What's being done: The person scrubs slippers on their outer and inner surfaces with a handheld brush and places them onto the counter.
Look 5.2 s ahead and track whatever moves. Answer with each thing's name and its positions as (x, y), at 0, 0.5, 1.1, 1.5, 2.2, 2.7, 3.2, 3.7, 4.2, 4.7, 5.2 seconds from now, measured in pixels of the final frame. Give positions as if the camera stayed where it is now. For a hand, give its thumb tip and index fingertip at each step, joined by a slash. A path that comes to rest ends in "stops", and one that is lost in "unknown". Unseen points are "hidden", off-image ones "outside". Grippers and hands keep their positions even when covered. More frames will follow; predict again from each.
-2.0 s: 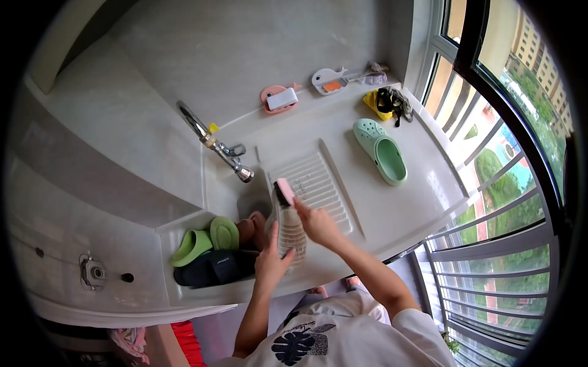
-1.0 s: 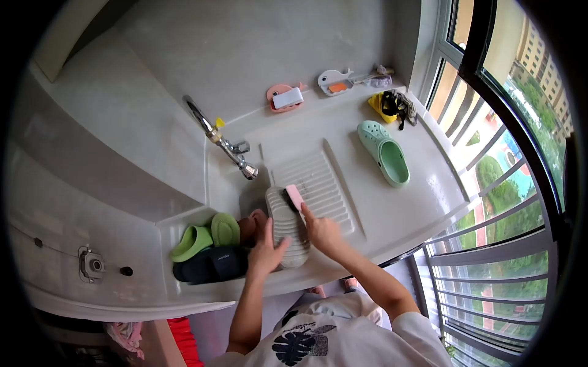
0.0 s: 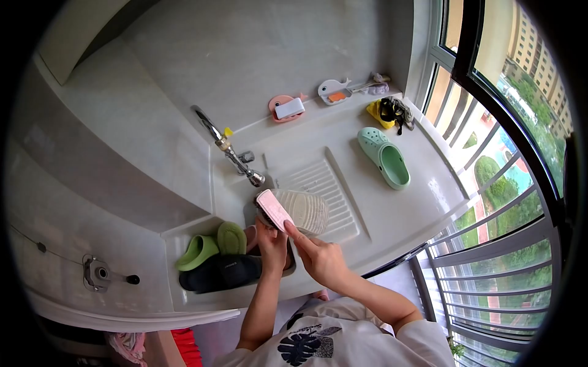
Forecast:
pink scrub brush: (273, 210) (286, 186) (296, 191) (293, 199) (277, 196) (281, 200) (300, 195) (300, 187) (316, 181) (293, 205) (294, 199)
beige clog: (296, 211) (286, 213) (284, 209) (278, 211) (273, 212) (289, 201) (282, 193) (287, 197) (289, 193) (300, 190) (304, 190)
left hand: (288, 222)/(273, 211) (289, 223)/(273, 210) (288, 221)/(275, 209) (276, 221)/(265, 211) (248, 220)/(250, 213) (267, 205)/(253, 187) (263, 181)/(261, 170) (267, 181)/(264, 178) (299, 195)/(278, 179) (297, 204)/(284, 189) (297, 209)/(288, 201)
right hand: (302, 244)/(292, 220) (305, 225)/(301, 196) (316, 234)/(309, 207) (315, 232)/(309, 209) (295, 228)/(288, 205) (302, 236)/(296, 213) (310, 228)/(309, 205) (310, 223)/(311, 199) (336, 214)/(331, 192) (329, 230)/(313, 212) (324, 230)/(314, 209)

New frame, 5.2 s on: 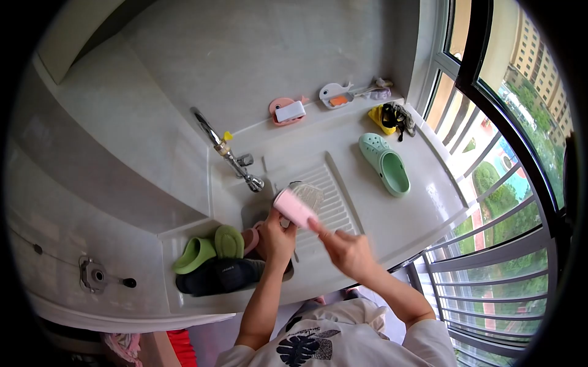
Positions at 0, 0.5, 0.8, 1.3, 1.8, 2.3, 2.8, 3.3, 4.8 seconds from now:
pink scrub brush: (294, 208) (298, 194) (298, 197) (266, 226) (293, 207) (292, 206) (278, 233) (293, 222) (309, 217)
beige clog: (304, 197) (289, 210) (284, 215) (285, 214) (272, 224) (275, 240) (283, 235) stops
left hand: (297, 217)/(288, 208) (288, 220)/(278, 210) (282, 229)/(268, 216) (252, 231)/(246, 221) (261, 237)/(249, 226) (267, 256)/(256, 247) (268, 255)/(260, 247) (269, 254)/(262, 250) (256, 253)/(262, 255)
right hand: (324, 240)/(315, 218) (321, 230)/(315, 205) (315, 233)/(311, 209) (286, 260)/(281, 235) (306, 230)/(302, 213) (306, 232)/(300, 213) (302, 256)/(291, 238) (313, 247)/(302, 230) (323, 243)/(319, 226)

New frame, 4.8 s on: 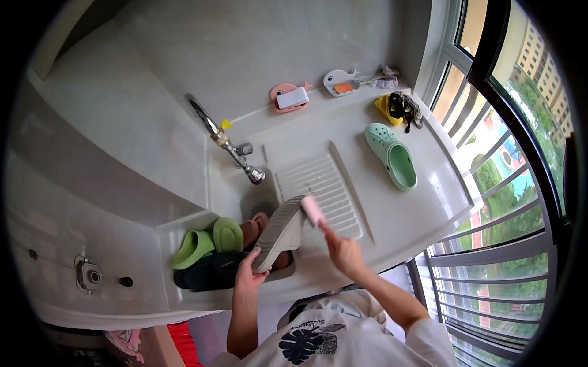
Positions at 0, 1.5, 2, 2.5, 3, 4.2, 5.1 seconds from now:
pink scrub brush: (312, 211) (293, 225) (308, 196) (311, 196) (285, 218) (273, 227) (289, 212)
left hand: (256, 249)/(263, 250) (283, 256)/(269, 249) (288, 255)/(274, 251) (287, 252)/(274, 253) (279, 247)/(274, 248) (274, 241)/(269, 241) (269, 239)/(270, 240)
right hand: (327, 239)/(323, 221) (316, 255)/(305, 234) (319, 220)/(317, 205) (319, 216)/(316, 200) (304, 245)/(297, 225) (299, 250)/(286, 229) (308, 242)/(297, 223)

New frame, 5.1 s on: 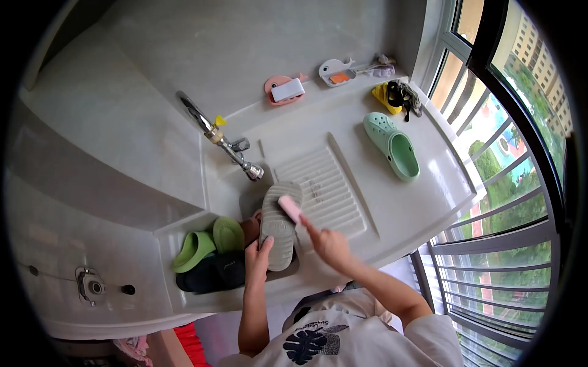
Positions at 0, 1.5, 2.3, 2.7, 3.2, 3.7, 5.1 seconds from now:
pink scrub brush: (290, 208) (266, 261) (311, 182) (312, 182) (301, 216) (331, 197) (339, 199)
beige clog: (279, 225) (288, 218) (290, 224) (294, 226) (295, 209) (243, 219) (264, 208)
left hand: (271, 238)/(272, 238) (262, 242)/(270, 243) (275, 242)/(279, 230) (281, 249)/(278, 233) (289, 251)/(286, 233) (259, 248)/(244, 233) (278, 206)/(271, 207)
right hand: (311, 238)/(300, 219) (307, 275)/(286, 258) (327, 206)/(323, 187) (329, 206)/(324, 188) (327, 247)/(315, 226) (349, 219)/(345, 205) (360, 219)/(355, 205)

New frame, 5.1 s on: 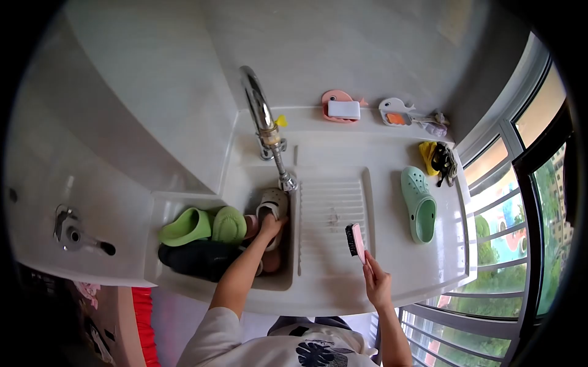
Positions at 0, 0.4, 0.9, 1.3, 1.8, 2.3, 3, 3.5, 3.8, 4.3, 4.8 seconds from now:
pink scrub brush: (356, 240) (349, 238) (335, 225) (339, 221) (352, 235) (364, 245) (422, 248) (414, 233) (379, 230) (358, 237) (340, 167)
beige clog: (272, 212) (276, 216) (275, 211) (277, 211) (275, 214) (265, 200) (389, 193) (405, 202) stops
pink slide slipper: (272, 257) (272, 257) (272, 257) (272, 257) (272, 257) (272, 257) (272, 257) (272, 257) (272, 255) (266, 226) (254, 203)
left hand: (287, 217)/(279, 214) (265, 208)/(274, 204) (289, 224)/(266, 223) (287, 225)/(265, 218) (269, 221)/(262, 211) (261, 223)/(251, 200) (402, 215)/(404, 193) (382, 228)/(386, 214) (273, 232)/(270, 226) (271, 231)/(267, 215) (265, 218)/(246, 202)
right hand: (367, 266)/(368, 251) (361, 265)/(361, 251) (348, 250)/(349, 236) (348, 245)/(350, 233) (363, 263)/(364, 248) (375, 272)/(377, 258) (425, 275)/(426, 263) (419, 259)/(418, 247) (390, 257)/(389, 245) (367, 266)/(369, 253) (352, 194)/(354, 180)

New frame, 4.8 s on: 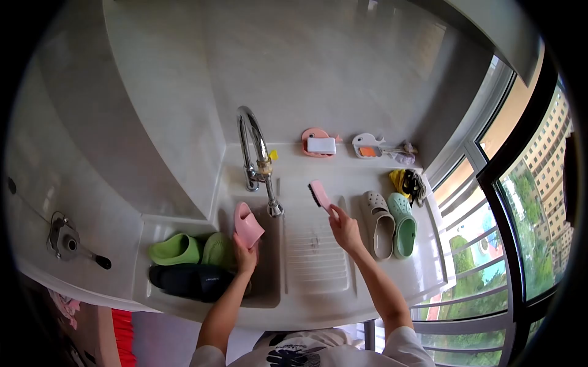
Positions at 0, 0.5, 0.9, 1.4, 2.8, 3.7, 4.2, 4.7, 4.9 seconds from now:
pink scrub brush: (320, 195) (323, 141) (321, 219) (336, 240) (316, 252) (332, 256) (324, 257) (333, 249) (340, 245)
pink slide slipper: (247, 226) (256, 238) (290, 248) (311, 255) (313, 252) (306, 266) (304, 253) (307, 257) (307, 259)
left hand: (252, 243)/(234, 228) (263, 252)/(245, 236) (284, 261)/(278, 241) (302, 274)/(298, 262) (296, 276)/(296, 265) (301, 265)/(302, 254) (296, 256)/(304, 242) (300, 263)/(307, 249) (301, 263)/(308, 249)
right hand: (331, 217)/(332, 205) (329, 155)/(327, 153) (339, 244)/(336, 229) (345, 269)/(346, 250) (331, 281)/(329, 262) (333, 285)/(337, 271) (326, 288)/(333, 271) (331, 283)/(337, 265) (338, 276)/(346, 260)

